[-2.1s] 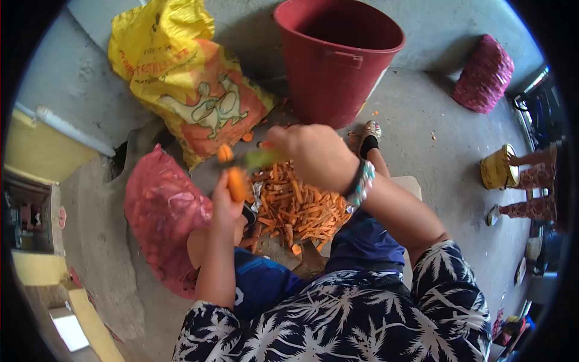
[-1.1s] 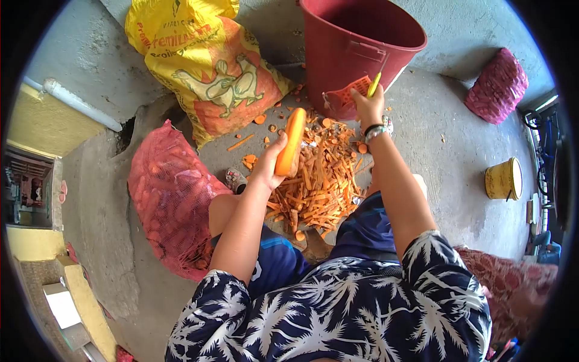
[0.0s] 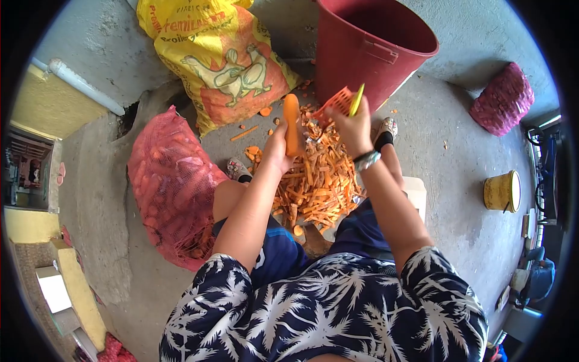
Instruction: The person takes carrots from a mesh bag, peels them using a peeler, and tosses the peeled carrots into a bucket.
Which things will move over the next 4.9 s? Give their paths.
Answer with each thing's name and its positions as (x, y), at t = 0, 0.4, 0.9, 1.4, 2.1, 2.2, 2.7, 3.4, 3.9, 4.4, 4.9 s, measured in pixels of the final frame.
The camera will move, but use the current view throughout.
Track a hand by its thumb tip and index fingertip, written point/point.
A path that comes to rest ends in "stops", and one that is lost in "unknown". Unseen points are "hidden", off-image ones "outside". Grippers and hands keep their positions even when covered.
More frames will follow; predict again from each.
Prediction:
orange carrot: (293, 125) (301, 127) (287, 126) (293, 144) (300, 148) (297, 151) (304, 137) (299, 161) (293, 153) stops
orange plastic peeler: (332, 107) (317, 125) (327, 119) (315, 105) (340, 86) (355, 80) (361, 111) (315, 119) (332, 174) stops
yellow utility knife: (357, 99) (341, 105) (357, 110) (338, 92) (365, 72) (381, 71) (392, 107) (340, 105) (322, 159) (319, 154) (323, 158)
left hand: (283, 119)/(296, 121) (287, 125)/(305, 126) (275, 120)/(290, 120) (277, 131)/(296, 134) (284, 139)/(300, 144) (282, 140)/(298, 146) (317, 153)/(310, 137) (307, 174)/(304, 158) (309, 161)/(302, 155) (304, 153)/(300, 157) (306, 156)/(301, 155)
right hand: (330, 107)/(346, 95) (321, 119)/(334, 103) (325, 116)/(343, 103) (314, 107)/(324, 92) (338, 85)/(351, 75) (354, 77)/(368, 71) (360, 111)/(373, 101) (324, 113)/(337, 95) (331, 169)/(328, 155) (329, 165)/(327, 152) (330, 170)/(322, 157)

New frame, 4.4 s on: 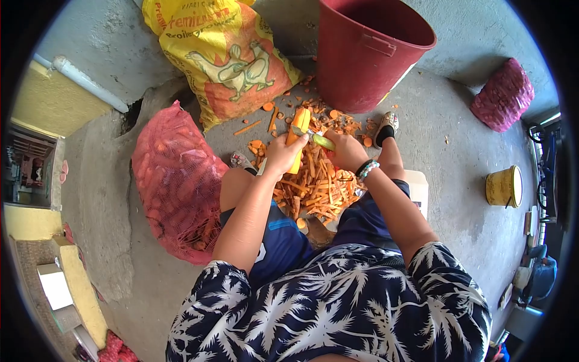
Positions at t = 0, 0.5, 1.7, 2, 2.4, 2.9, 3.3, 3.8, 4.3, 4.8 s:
orange carrot: (297, 138) (299, 137) (278, 136) (284, 124) (296, 131) (284, 128) (286, 125) (276, 117) (295, 122) (300, 130)
orange plastic peeler: (332, 158) (333, 158) (343, 108) (345, 98) (343, 82) (347, 130) (336, 121) (373, 121) (342, 112) (351, 167)
yellow utility knife: (321, 141) (325, 144) (343, 118) (365, 91) (369, 70) (369, 132) (371, 127) (399, 133) (375, 116) (367, 159)
left hand: (307, 139)/(302, 144) (308, 141)/(303, 141) (288, 136)/(285, 139) (296, 142)/(280, 130) (301, 152)/(289, 133) (276, 118)/(283, 120) (287, 115)/(286, 118) (259, 112)/(273, 112) (277, 112)/(288, 111) (288, 108)/(295, 117)
right hand: (331, 152)/(329, 139) (332, 155)/(324, 143) (355, 127)/(353, 119) (343, 101)/(351, 93) (343, 80)/(356, 71) (350, 128)/(355, 128) (341, 119)/(355, 118) (376, 119)/(386, 121) (351, 108)/(358, 106) (349, 165)/(357, 156)

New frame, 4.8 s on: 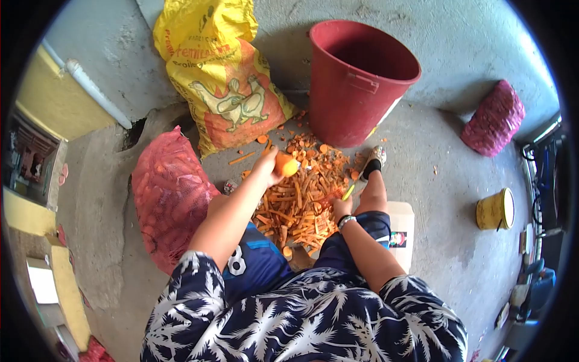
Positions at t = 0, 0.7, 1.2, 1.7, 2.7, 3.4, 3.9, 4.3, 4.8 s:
large orange carrot: hidden hidden hidden hidden (200, 253) (173, 173) (269, 170) (272, 178) (248, 165)
orange plastic peeler: (333, 199) (327, 202) (322, 206) (318, 204) (319, 207) (316, 202) (316, 197) (318, 195) (302, 214)
yellow utility knife: (348, 192) (340, 186) (332, 191) (328, 190) (326, 190) (324, 188) (315, 169) (308, 168) (306, 193)
left hand: (275, 143)/(281, 152) (206, 251)/(201, 243) (204, 243)/(192, 240) (178, 231)/(179, 226) (198, 261)/(194, 260) (180, 228)/(169, 188) (260, 198)/(252, 172) (266, 211)/(266, 186) (246, 150)/(247, 150)
right hand: (332, 197)/(339, 189) (326, 198)/(333, 188) (324, 201)/(329, 191) (320, 200)/(326, 191) (320, 201)/(325, 193) (314, 196)/(318, 187) (312, 188)/(307, 180) (311, 184)/(310, 185) (301, 208)/(301, 209)

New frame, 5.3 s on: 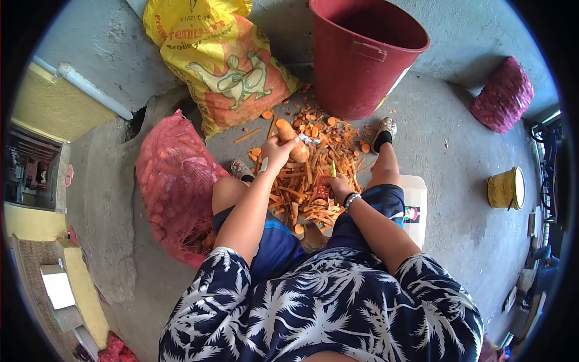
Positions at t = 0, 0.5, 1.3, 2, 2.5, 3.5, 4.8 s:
large orange carrot: (292, 142) (295, 140) (283, 148) (279, 146) (280, 157) (285, 122) (286, 135)
orange plastic peeler: (323, 188) (324, 186) (333, 185) (326, 178) (329, 178) (312, 129) (349, 72)
yellow utility knife: (333, 169) (332, 169) (328, 163) (316, 153) (317, 156) (329, 93) (376, 71)
left hand: (298, 140)/(287, 137) (263, 153)/(294, 139) (297, 167)/(281, 148) (291, 161)/(273, 141) (288, 176)/(290, 161) (272, 131)/(286, 130) (274, 126)/(291, 132)
right hand: (325, 180)/(326, 181) (326, 179)/(327, 180) (323, 169)/(327, 168) (315, 165)/(312, 164) (313, 161)/(313, 158) (312, 99)/(307, 106) (355, 65)/(364, 68)

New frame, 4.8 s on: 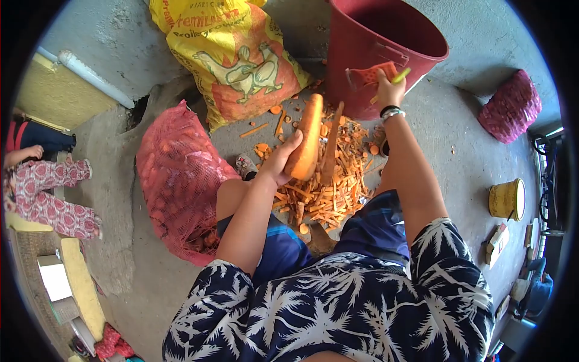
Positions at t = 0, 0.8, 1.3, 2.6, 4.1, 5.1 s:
large orange carrot: (306, 139) (307, 142) (301, 127) (302, 128) (314, 139) (285, 130)
orange plastic peeler: (371, 75) (347, 75) (332, 128) (326, 130) (334, 100) (309, 126)
yellow utility knife: (399, 77) (370, 59) (359, 117) (353, 116) (359, 89) (332, 104)
left hand: (295, 129)/(310, 136) (296, 137)/(311, 140) (286, 123)/(302, 123) (290, 124)/(304, 123) (297, 130)/(314, 136) (269, 128)/(293, 123)
right hand: (378, 69)/(387, 72) (354, 68)/(363, 60) (338, 124)/(350, 110) (331, 125)/(342, 107) (337, 101)/(344, 86) (310, 122)/(313, 104)

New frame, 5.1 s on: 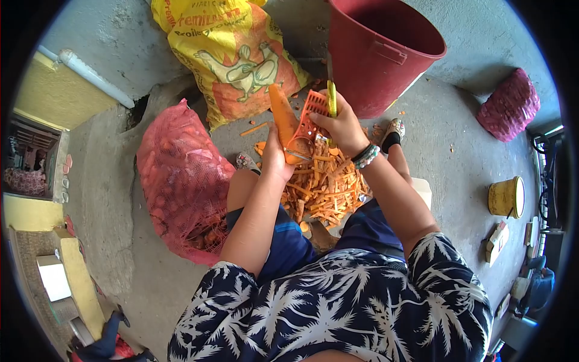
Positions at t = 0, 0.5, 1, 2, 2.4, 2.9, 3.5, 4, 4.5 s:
large orange carrot: (286, 125) (305, 134) (316, 133) (294, 124) (313, 135) (316, 132) (319, 128) (309, 137) (318, 137)
orange plastic peeler: (309, 120) (360, 58) (337, 100) (324, 125) (357, 57) (372, 117) (335, 132) (362, 102) (338, 127)
yellow utility knife: (332, 99) (386, 50) (363, 85) (351, 107) (384, 48) (401, 115) (361, 114) (394, 101) (366, 113)
left hand: (270, 123)/(293, 119) (291, 131)/(306, 132) (303, 124)/(318, 129) (281, 123)/(298, 120) (297, 131)/(321, 137) (324, 128)/(312, 122) (299, 119)/(318, 122) (297, 123)/(314, 128) (303, 127)/(322, 132)
right hand: (311, 116)/(313, 99) (366, 52)/(377, 43) (340, 97)/(347, 80) (327, 118)/(337, 100) (363, 50)/(373, 44) (377, 116)/(387, 107) (342, 124)/(349, 109) (367, 99)/(379, 91) (343, 123)/(351, 107)

